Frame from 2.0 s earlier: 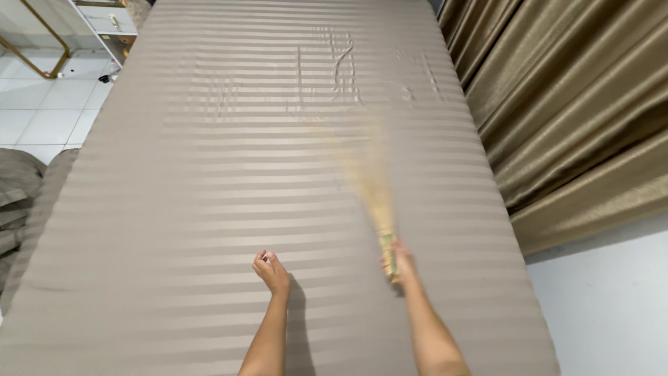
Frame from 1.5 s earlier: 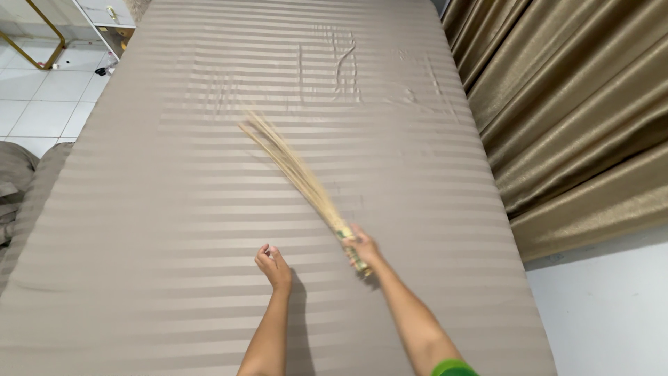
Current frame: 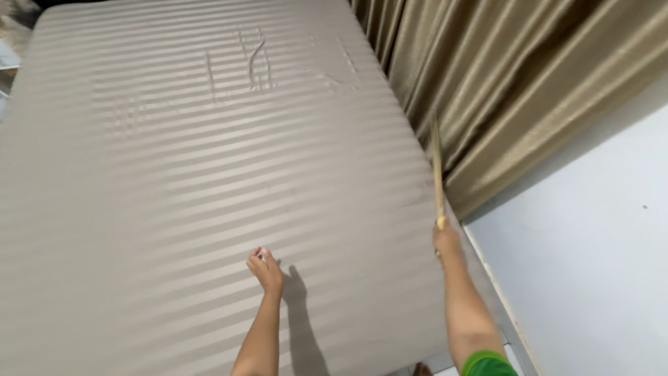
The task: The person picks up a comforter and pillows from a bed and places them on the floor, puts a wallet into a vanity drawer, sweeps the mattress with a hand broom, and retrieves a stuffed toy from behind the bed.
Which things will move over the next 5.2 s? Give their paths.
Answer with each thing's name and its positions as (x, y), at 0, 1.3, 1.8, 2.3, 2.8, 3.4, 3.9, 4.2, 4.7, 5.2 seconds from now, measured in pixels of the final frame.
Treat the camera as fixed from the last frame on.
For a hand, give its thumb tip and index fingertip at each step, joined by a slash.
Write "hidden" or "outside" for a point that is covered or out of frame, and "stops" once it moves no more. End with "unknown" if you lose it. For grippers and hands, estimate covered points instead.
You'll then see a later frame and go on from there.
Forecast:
straw hand broom: (438, 188) (393, 169) (343, 157) (376, 164) (250, 206) (278, 133) (361, 99) (261, 119) (360, 91) (276, 114)
left hand: (265, 249)/(258, 247) (325, 224)/(318, 224) (316, 227)/(309, 229) (271, 261)/(265, 262) (251, 260)/(245, 262) (254, 218)/(248, 222) (265, 201)/(258, 205) (267, 198)/(261, 203) stops
right hand: (432, 226)/(443, 216) (406, 226)/(407, 216) (367, 226)/(373, 207) (371, 193)/(373, 187) (305, 231)/(299, 220) (310, 182)/(309, 165) (355, 127)/(357, 123) (301, 158)/(298, 144) (352, 116)/(357, 113) (310, 140)/(307, 136)

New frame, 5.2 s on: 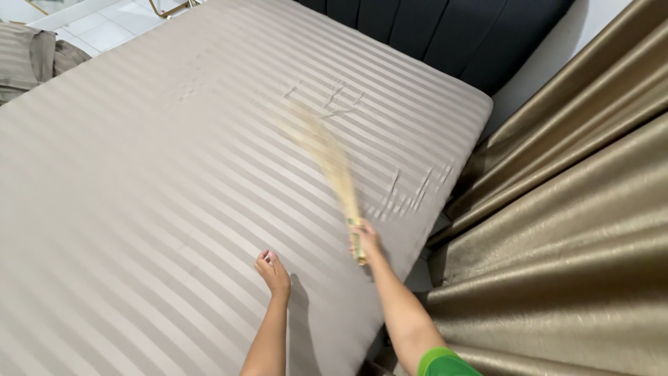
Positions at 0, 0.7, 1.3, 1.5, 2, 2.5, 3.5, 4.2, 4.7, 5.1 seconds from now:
straw hand broom: (339, 178) (324, 185) (423, 169) (447, 216) (329, 174) (364, 164) (396, 171) (426, 180) (337, 157) (435, 175)
left hand: (271, 254)/(267, 251) (270, 250)/(267, 247) (271, 250)/(267, 248) (273, 245)/(268, 242) (272, 249)/(267, 247) (274, 243)/(270, 242) (280, 241)/(274, 239) (284, 240)/(279, 238) (279, 242)/(274, 239) (283, 230)/(279, 229)
right hand: (353, 225)/(355, 218) (345, 238)/(352, 225) (400, 229)/(408, 222) (416, 233)/(412, 237) (338, 210)/(335, 217) (361, 204)/(360, 209) (383, 204)/(380, 207) (395, 199)/(393, 203) (351, 190)/(350, 192) (401, 185)/(400, 186)

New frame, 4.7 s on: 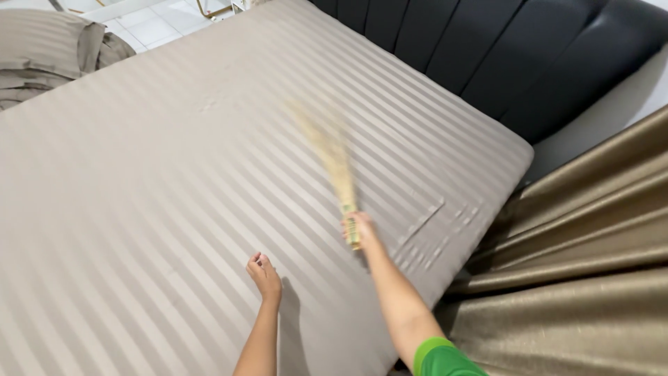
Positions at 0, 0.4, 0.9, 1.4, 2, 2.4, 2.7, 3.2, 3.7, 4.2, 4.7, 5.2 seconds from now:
straw hand broom: (339, 174) (442, 210) (444, 223) (455, 233) (410, 223) (400, 229) (403, 221) (329, 179) (466, 220) (330, 154) (217, 154) (75, 210)
left hand: (263, 256)/(259, 251) (269, 244)/(267, 241) (271, 232)/(270, 227) (274, 233)/(273, 228) (291, 227)/(290, 223) (292, 227)/(290, 222) (289, 227)/(288, 222) (284, 228)/(283, 223) (263, 230)/(262, 225) (213, 241)/(211, 237) (101, 301)/(99, 297) outside
right hand: (349, 212)/(348, 212) (403, 214)/(403, 215) (408, 225)/(408, 223) (425, 247)/(423, 244) (402, 257)/(407, 255) (390, 261)/(389, 255) (385, 260)/(387, 257) (330, 242)/(341, 227) (412, 252)/(433, 253) (318, 230)/(330, 214) (227, 239)/(237, 221) (124, 291)/(134, 270)

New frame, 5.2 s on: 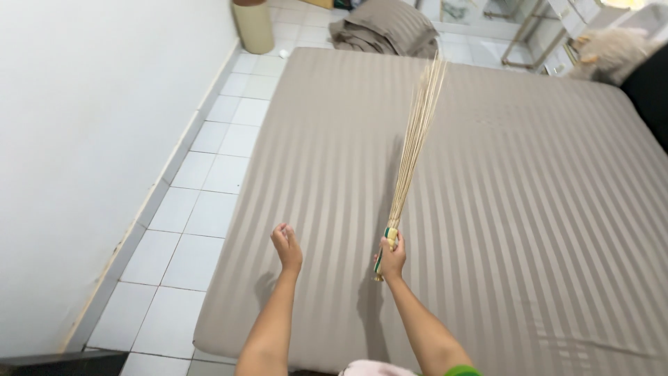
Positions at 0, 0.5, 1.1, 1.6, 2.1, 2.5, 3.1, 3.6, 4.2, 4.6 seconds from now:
straw hand broom: (407, 169) (381, 148) (399, 178) (407, 203) (406, 211) (403, 191) (401, 162) (405, 148) (400, 153) (416, 151)
left hand: (289, 228)/(285, 224) (255, 206)/(253, 204) (250, 172)/(254, 173) (254, 176)/(259, 180) (249, 155)/(255, 159) (253, 121)/(259, 127) (286, 94)/(290, 99) (304, 72)/(308, 76) (311, 73)/(313, 77) (315, 78)/(318, 79)
right hand: (384, 238)/(394, 230) (351, 206)/(359, 200) (331, 211)/(338, 209) (326, 216)/(331, 215) (311, 201)/(318, 203) (315, 162)/(320, 168) (324, 126)/(329, 130) (338, 100)/(340, 104) (344, 102)/(348, 106) (339, 94)/(345, 94)

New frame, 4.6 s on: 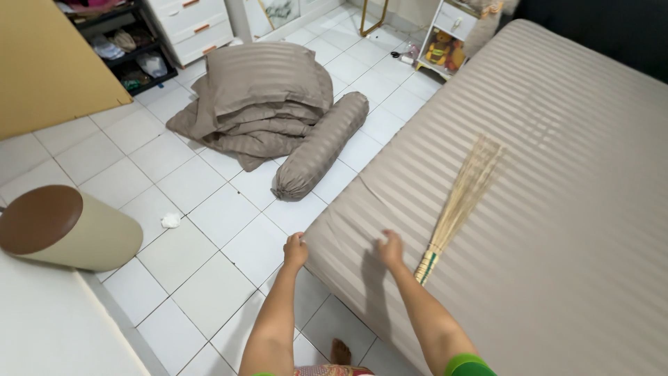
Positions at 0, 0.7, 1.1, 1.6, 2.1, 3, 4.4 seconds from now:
left hand: (303, 238)/(302, 231) (291, 219)/(290, 216) (296, 216)/(296, 212) (290, 214)/(293, 212) (302, 220)/(303, 210) (320, 240)/(322, 233) outside
right hand: (377, 235)/(383, 226) (299, 217)/(298, 205) (298, 219)/(298, 207) (297, 215)/(297, 214) (319, 235)/(327, 219) (343, 266)/(351, 261) outside

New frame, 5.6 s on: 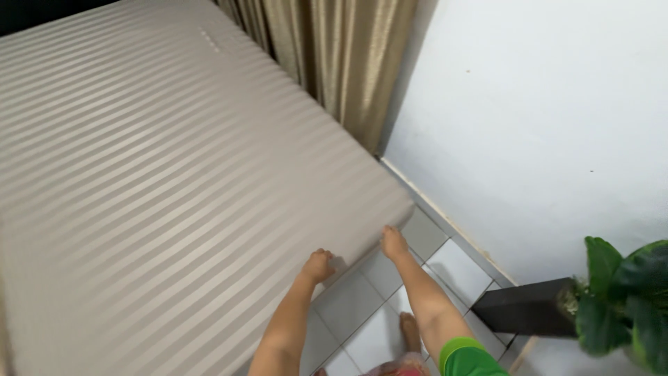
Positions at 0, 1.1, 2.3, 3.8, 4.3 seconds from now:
left hand: (335, 270)/(332, 256) (368, 213)/(367, 210) (369, 184)/(365, 177) (333, 123)/(335, 124) (326, 138)/(321, 139)
right hand: (381, 238)/(383, 228) (378, 212)/(378, 210) (382, 181)/(381, 177) (328, 112)/(324, 117) (321, 123)/(318, 129)

